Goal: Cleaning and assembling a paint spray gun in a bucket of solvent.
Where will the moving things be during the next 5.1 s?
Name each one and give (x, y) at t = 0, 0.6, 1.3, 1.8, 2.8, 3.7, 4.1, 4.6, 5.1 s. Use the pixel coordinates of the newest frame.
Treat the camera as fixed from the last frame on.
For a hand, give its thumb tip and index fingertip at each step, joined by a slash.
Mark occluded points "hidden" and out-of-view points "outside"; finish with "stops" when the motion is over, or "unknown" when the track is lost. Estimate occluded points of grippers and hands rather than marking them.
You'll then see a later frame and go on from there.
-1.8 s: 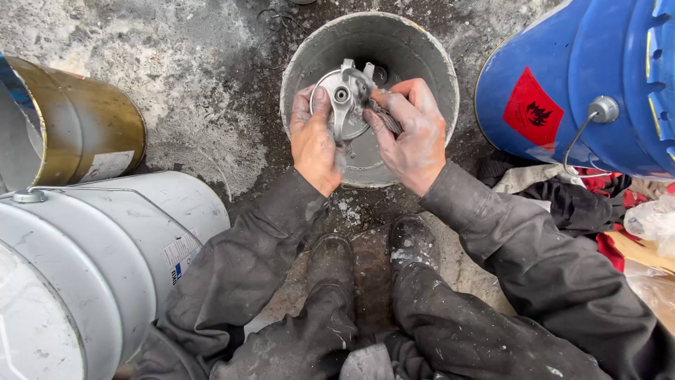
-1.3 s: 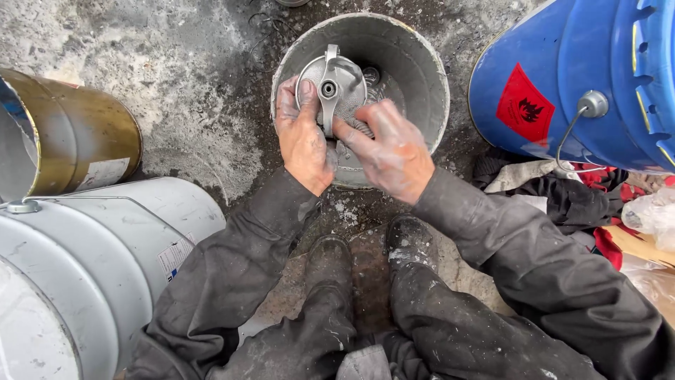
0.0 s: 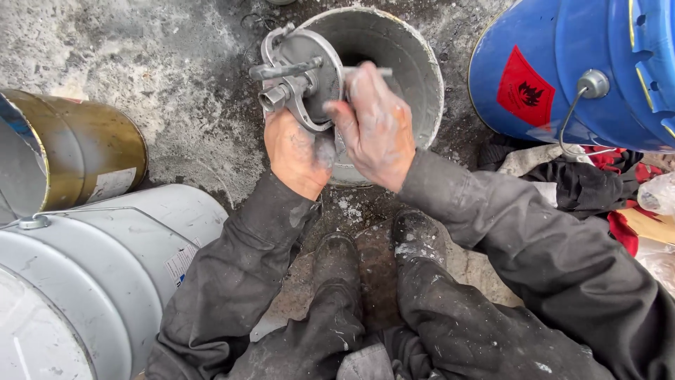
metal paint cup lid with siphon tube: (309, 79) (325, 97) (285, 91) (302, 104) (231, 95) (331, 91) (324, 87) (329, 102) (327, 104)
gray ribbed cleaning rag: hidden (357, 98) (360, 122) (337, 105) hidden (342, 114) (346, 103) (371, 100) (361, 93)
left hand: (310, 96)/(315, 88) (317, 104)/(330, 98) (249, 83)/(299, 69) (279, 92)/(293, 86) (192, 85)/(214, 45) (294, 80)/(311, 65) (292, 78)/(299, 65) (291, 82)/(320, 75) (298, 84)/(310, 65)
right hand: (327, 99)/(337, 86) (348, 102)/(348, 108) (346, 135)/(349, 101) (344, 113)/(349, 102) (377, 148)/(367, 155) (341, 114)/(336, 98) (345, 128)/(316, 102) (366, 114)/(346, 95) (352, 102)/(355, 88)

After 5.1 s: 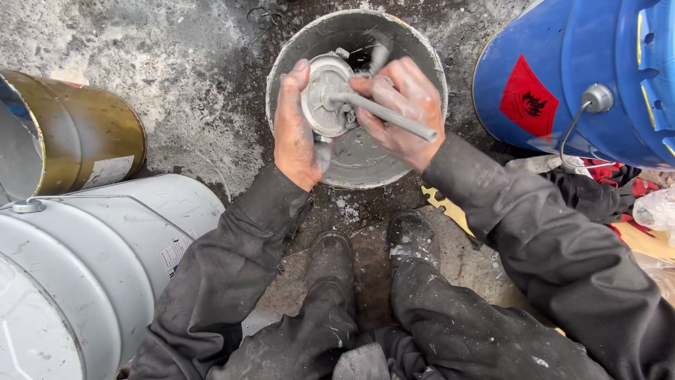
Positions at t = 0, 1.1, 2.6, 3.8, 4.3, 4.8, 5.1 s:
metal paint cup lid with siphon tube: (329, 97) (338, 122) (314, 72) (417, 184) (434, 183) (449, 183) (449, 183)
gray ribbed cleaning rag: (364, 87) (355, 82) (412, 113) (420, 88) (435, 103) (387, 98) (399, 105)
left hand: (300, 76)/(314, 57) (323, 81)/(343, 74) (348, 92)/(264, 16) (430, 197)/(391, 162) (483, 229)/(469, 196) (340, 153)/(330, 152) (327, 93)/(327, 69)
right hand: (354, 96)/(357, 82) (344, 113)/(337, 98) (403, 142)/(397, 128) (429, 95)/(418, 95) (428, 114)/(433, 88) (384, 117)/(382, 85) (401, 124)/(396, 93)

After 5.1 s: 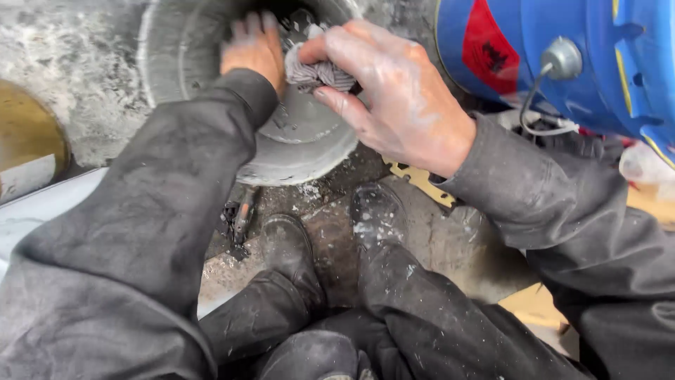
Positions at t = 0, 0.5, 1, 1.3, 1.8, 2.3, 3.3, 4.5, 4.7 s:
gray ribbed cleaning rag: (316, 70) (329, 72) (335, 75) (338, 78) (343, 76) (288, 101) hidden hidden hidden
silver spray gun body: hidden hidden (288, 91) (277, 98) (272, 109) (143, 136) (237, 110) (234, 161) (238, 157)
left hand: (270, 46)/(263, 14) (284, 40)/(274, 42) (278, 116)/(281, 37) (266, 56)/(257, 42) (274, 115)/(250, 94) (104, 148)/(64, 139) (198, 119)/(197, 117) (198, 155)/(201, 143) (200, 150)/(192, 146)
right hand: (327, 96)/(305, 54) (336, 95)/(320, 58) (344, 99)/(327, 65) (345, 100)/(331, 66) (346, 100)/(333, 43) (298, 95)/(279, 87) (249, 138)/(246, 125) (227, 73)/(232, 71) (265, 100)/(271, 97)

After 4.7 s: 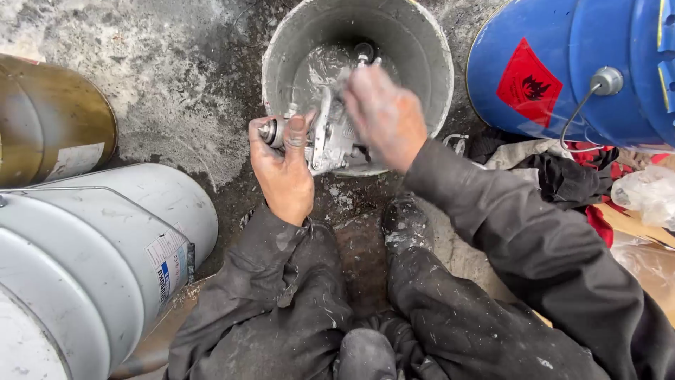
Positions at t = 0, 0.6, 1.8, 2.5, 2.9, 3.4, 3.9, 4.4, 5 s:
gray ribbed cleaning rag: hidden (388, 56) outside outside (345, 82) (356, 94) (362, 100) (377, 68) (377, 41)
silver spray gun body: (330, 137) (343, 142) (356, 100) (324, 115) (308, 134) (321, 151) (326, 137) (322, 134) (330, 128)
left hand: (302, 126)/(287, 125) (311, 136)/(295, 131) (350, 137)/(346, 83) (350, 154)/(352, 127) (332, 153)/(337, 129) (348, 164)/(349, 144) (348, 169)/(350, 141) (343, 174)/(348, 144) (366, 165)/(363, 136)
right hand: (347, 101)/(352, 99) (381, 45)/(391, 42) outside outside (324, 77)/(327, 44) (313, 127)/(296, 105) (348, 56)/(358, 60) (360, 21)/(377, 34) (345, 33)/(353, 36)

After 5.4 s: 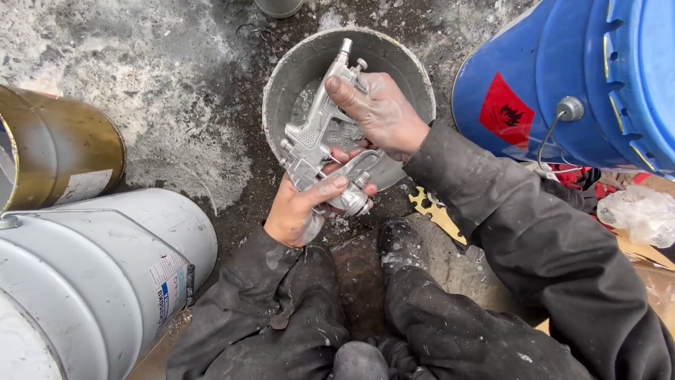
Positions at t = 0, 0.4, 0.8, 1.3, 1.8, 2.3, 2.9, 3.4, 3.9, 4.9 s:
gray ribbed cleaning rag: (374, 164) (295, 160) (307, 151) (319, 141) (329, 169) (315, 154) (332, 120) (375, 114) (386, 140) (333, 98)
silver spray gun body: (310, 146) (303, 139) (298, 120) (296, 124) (293, 122) (273, 116) (265, 127) (266, 135) (279, 127) (221, 121)
left hand: (342, 186)/(345, 155) (339, 189)/(330, 136) (256, 136)/(322, 122) (266, 135)/(319, 116) (286, 136)/(318, 135) (277, 129)/(308, 121) (273, 126)/(299, 114) (278, 148)/(305, 149) (297, 143)/(299, 135) (245, 145)/(249, 124)
right hand: (331, 85)/(338, 115) (317, 128)/(287, 82) (304, 186)/(287, 176) (334, 156)/(322, 151) (329, 165)/(324, 160) (327, 178)/(325, 174) (338, 139)/(349, 138) (385, 102)/(381, 98) (356, 155)/(350, 150) (350, 117)/(349, 109)

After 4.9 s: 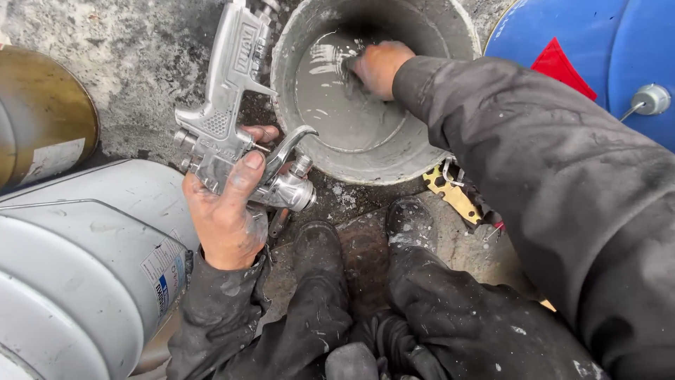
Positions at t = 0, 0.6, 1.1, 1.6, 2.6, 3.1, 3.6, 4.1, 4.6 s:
gray ribbed cleaning rag: (353, 70) (307, 87) (307, 87) (307, 87) hidden hidden hidden hidden hidden
silver spray gun body: (219, 135) (219, 127) (206, 126) (196, 142) (255, 159) (257, 151) (250, 154) (259, 150) (258, 148)
small round metal air cap: hidden hidden hidden (360, 97) (399, 194) (379, 202) (358, 199) (376, 194) (381, 197)
left hand: (254, 167)/(256, 135) (252, 160)/(256, 130) (242, 158)/(244, 126) (240, 146)/(231, 120) (306, 162)/(296, 135) (294, 153)/(301, 119) (293, 158)/(290, 125) (303, 156)/(294, 125) (305, 160)/(298, 123)
right hand: (368, 84)/(367, 73) (379, 91)/(388, 91) (379, 101)/(356, 103) (346, 111)/(334, 82) (370, 196)/(388, 141) (379, 178)/(386, 171) (361, 184)/(373, 170) (388, 148)/(394, 170) (385, 199)/(385, 107)

